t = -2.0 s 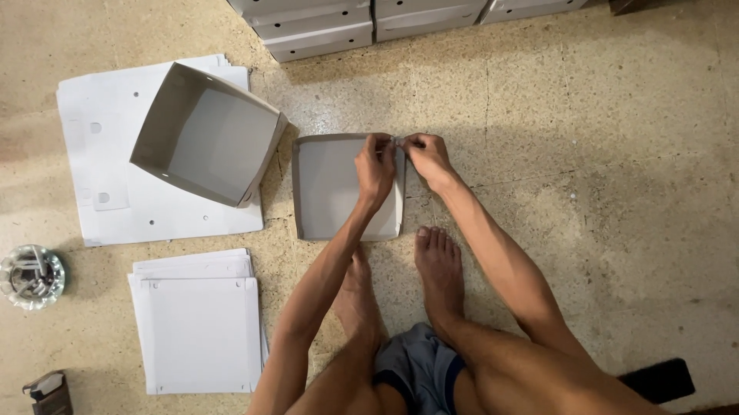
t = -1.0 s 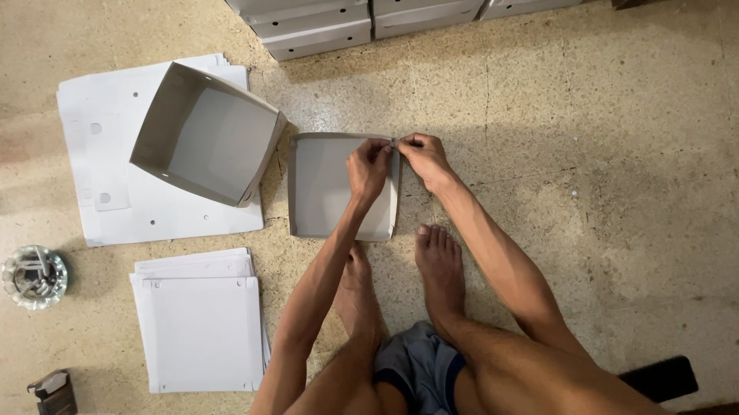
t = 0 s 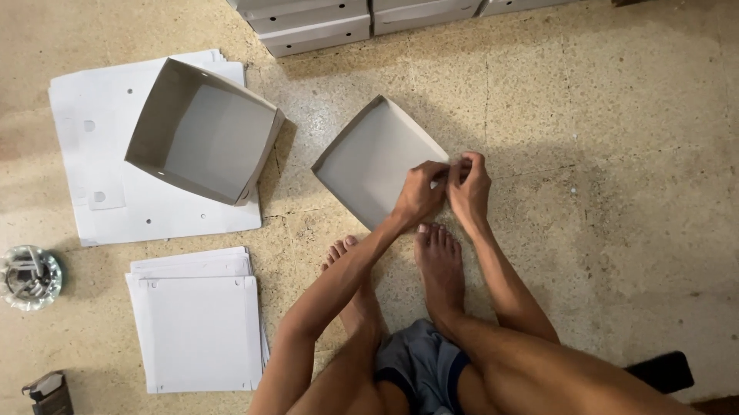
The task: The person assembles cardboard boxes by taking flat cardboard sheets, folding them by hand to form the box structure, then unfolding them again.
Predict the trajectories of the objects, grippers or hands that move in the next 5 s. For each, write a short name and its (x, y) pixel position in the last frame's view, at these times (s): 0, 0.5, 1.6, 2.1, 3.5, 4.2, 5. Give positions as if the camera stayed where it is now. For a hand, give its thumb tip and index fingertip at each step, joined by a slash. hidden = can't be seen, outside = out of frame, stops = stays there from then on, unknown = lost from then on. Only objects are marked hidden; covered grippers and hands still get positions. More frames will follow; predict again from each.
shallow gray cardboard box lid: (380, 165) (385, 146) (376, 146) (377, 146) (379, 146) (377, 148) (356, 138)
left hand: (449, 180)/(454, 171) (434, 190)/(435, 191) (347, 205)/(346, 205) (348, 205)/(346, 204) (346, 205)/(348, 205) (349, 206)/(349, 207) (339, 198)/(318, 180)
right hand: (453, 162)/(458, 160) (443, 190)/(440, 168) (427, 190)/(426, 191) (427, 191)/(427, 191) (429, 192)/(428, 190) (431, 191)/(430, 194) (406, 210)/(403, 193)

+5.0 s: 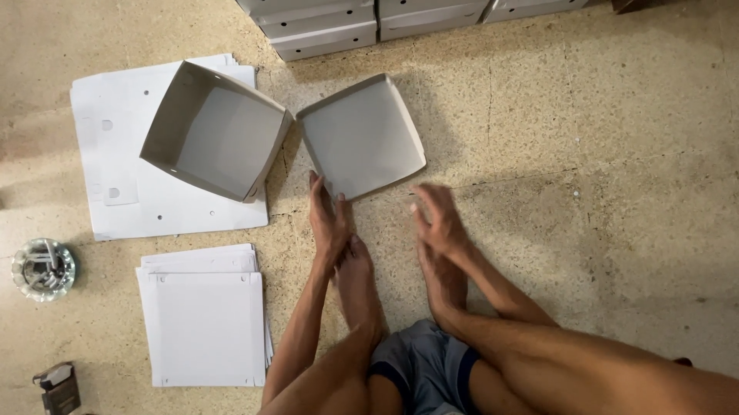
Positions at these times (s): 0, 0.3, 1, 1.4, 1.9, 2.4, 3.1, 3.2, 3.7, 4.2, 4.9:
shallow gray cardboard box lid: (361, 136) (370, 132) (375, 135) (378, 139) (376, 141) (380, 162) (381, 178) stops
left hand: (344, 195)/(324, 176) (346, 202)/(342, 188) (346, 190)/(345, 192) (349, 197)/(346, 194) (342, 199)/(336, 206) (348, 216)/(341, 224) (348, 231)/(338, 240) (349, 231)/(339, 241) (344, 233)/(336, 241) (342, 230)/(336, 234) (347, 227)/(343, 219)
right hand: (410, 207)/(407, 190) (426, 183)/(421, 168) (421, 176)/(424, 178) (424, 182)/(427, 179) (429, 176)/(438, 183) (435, 199)/(446, 210) (435, 216)/(448, 227) (437, 217)/(449, 227) (434, 216)/(443, 227) (432, 213)/(441, 223) (432, 211)/(433, 202)

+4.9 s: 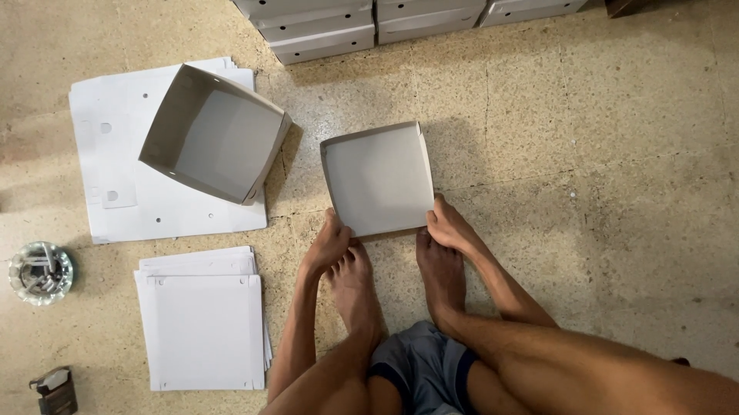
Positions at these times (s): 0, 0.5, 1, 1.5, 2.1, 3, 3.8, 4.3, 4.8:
shallow gray cardboard box lid: (378, 179) (368, 201) (386, 223) (388, 229) (388, 227) (391, 197) (393, 160) (377, 160) (378, 162)
left hand: (347, 229)/(343, 221) (306, 177)/(310, 157) (327, 187)/(343, 173) (328, 190)/(334, 191) (331, 186)/(336, 188) (347, 197)/(330, 158) (353, 184)/(330, 156) (343, 213)/(342, 202) (341, 215)/(340, 218)
right hand: (431, 214)/(433, 205) (413, 220)/(420, 201) (430, 169)/(415, 164) (433, 174)/(422, 177) (431, 172)/(423, 174) (433, 170)/(442, 145) (442, 182)/(473, 161) (429, 208)/(427, 190) (429, 205)/(430, 206)

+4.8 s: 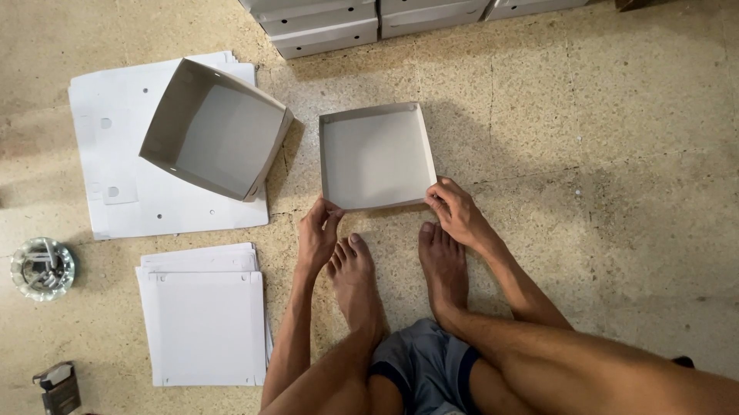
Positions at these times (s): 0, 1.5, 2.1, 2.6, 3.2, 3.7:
shallow gray cardboard box lid: (378, 157) (371, 168) (395, 204) (389, 217) stops
left hand: (341, 211)/(340, 214) (324, 192)/(302, 178) (331, 176)/(341, 157) (329, 180)/(339, 173) (329, 189)/(331, 189) (338, 198)/(333, 171)
right hand: (429, 200)/(430, 201) (396, 238)/(391, 226) (429, 158)/(429, 127) (434, 162)/(421, 159) (431, 169)/(419, 170) (435, 167)/(424, 165)

